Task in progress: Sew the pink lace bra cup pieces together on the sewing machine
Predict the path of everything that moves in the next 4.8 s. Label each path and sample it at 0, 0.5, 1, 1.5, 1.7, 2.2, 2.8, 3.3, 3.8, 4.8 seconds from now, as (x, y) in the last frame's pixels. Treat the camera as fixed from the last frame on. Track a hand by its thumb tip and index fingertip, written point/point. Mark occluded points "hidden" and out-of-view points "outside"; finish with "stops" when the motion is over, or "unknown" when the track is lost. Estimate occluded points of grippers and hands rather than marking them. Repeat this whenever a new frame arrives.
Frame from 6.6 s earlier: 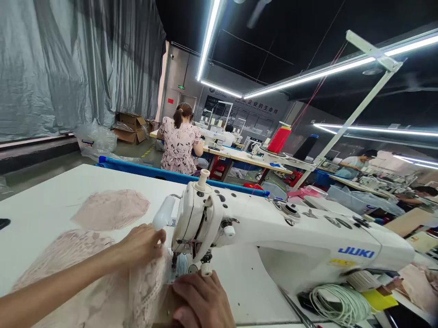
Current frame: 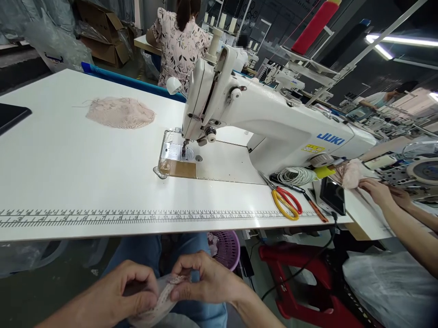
pink lace bra cup with mesh lining: (160, 301) (154, 308) (157, 306) (153, 315) (157, 317) (155, 316) (148, 317) (146, 315) (140, 320) (146, 321)
left hand: (160, 296)/(146, 310) (148, 292)/(141, 313) (141, 313)/(141, 318) (150, 314)/outside outside outside/(140, 327) outside outside/(135, 322) outside outside
right hand: (165, 304)/(170, 291) (167, 303)/(170, 295) (170, 290)/(176, 292) (168, 326)/(167, 305) (170, 311)/(172, 302) (173, 305)/(174, 298) (171, 306)/(172, 298) (169, 302)/(170, 298) (163, 308)/(165, 301) outside/(156, 319)

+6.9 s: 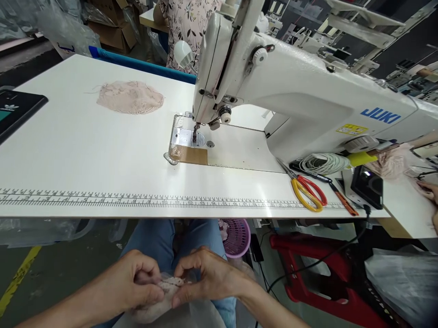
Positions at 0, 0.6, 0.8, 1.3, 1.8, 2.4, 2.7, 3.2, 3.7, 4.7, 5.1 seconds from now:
pink lace bra cup with mesh lining: (162, 299) (166, 299) (168, 299) (171, 296) (167, 295) (165, 295) (164, 297) (166, 296) (161, 296) (170, 301) (169, 297)
left hand: (162, 293)/(146, 293) (160, 300)/(150, 298) (159, 300)/(153, 302) (151, 309)/(147, 304) (150, 303)/(150, 308) (151, 302)/(137, 305) (146, 308)/(140, 314) (153, 310)/(138, 305) (153, 296)/(144, 296) (169, 301)/(161, 295) (159, 302)/(156, 294)
right hand: (170, 318)/(173, 294) (171, 298)/(168, 291) (175, 297)/(169, 292) (180, 285)/(176, 287) (173, 319)/(176, 291) (169, 295)/(172, 290) (172, 306)/(174, 294) (167, 310)/(171, 295) (169, 292)/(169, 290) (174, 300)/(181, 300) (170, 296)/(177, 291)

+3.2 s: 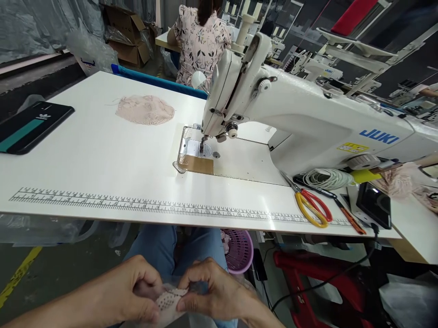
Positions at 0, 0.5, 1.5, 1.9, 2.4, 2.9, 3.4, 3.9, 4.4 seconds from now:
left hand: (156, 318)/(142, 312) (156, 304)/(147, 303) (172, 309)/(164, 303) (162, 310)/(159, 302) (157, 304)/(159, 310) (154, 313)/(149, 303) (157, 306)/(158, 310) (151, 307)/(149, 306) (150, 317)/(151, 312)
right hand: (171, 317)/(173, 304) (173, 301)/(172, 299) (178, 308)/(183, 311) (174, 304)/(179, 300) (181, 292)/(183, 293) (182, 289)/(183, 294) (177, 306)/(181, 294) (172, 300)/(179, 292) (174, 302)/(178, 296)

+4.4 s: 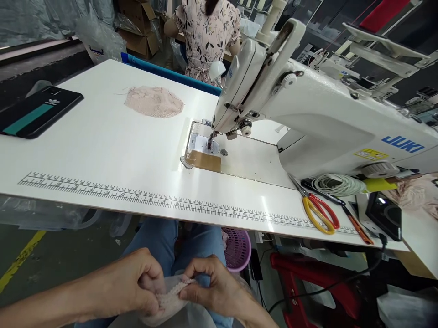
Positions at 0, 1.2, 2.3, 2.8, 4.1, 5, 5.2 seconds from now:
left hand: (152, 310)/(154, 304) (150, 302)/(148, 303) (147, 298)/(146, 299) (147, 298)/(142, 300) (147, 301)/(144, 307) (152, 304)/(149, 303) unknown
right hand: (177, 297)/(181, 291) (177, 290)/(181, 290) (175, 297)/(183, 273) (174, 295)/(187, 272) (164, 322)/(182, 287) (173, 282)/(188, 287) (173, 285)/(189, 289)

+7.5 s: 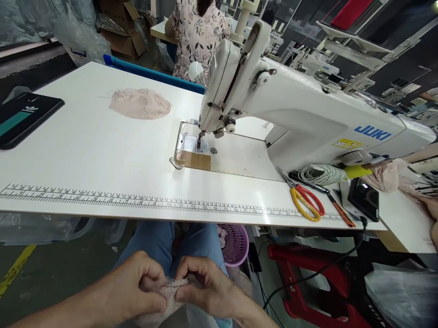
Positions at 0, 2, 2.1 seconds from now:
pink lace bra cup with mesh lining: (168, 302) hidden (199, 284)
right hand: (170, 304)/(178, 291) (302, 195)/(305, 195) (301, 202)/(304, 199)

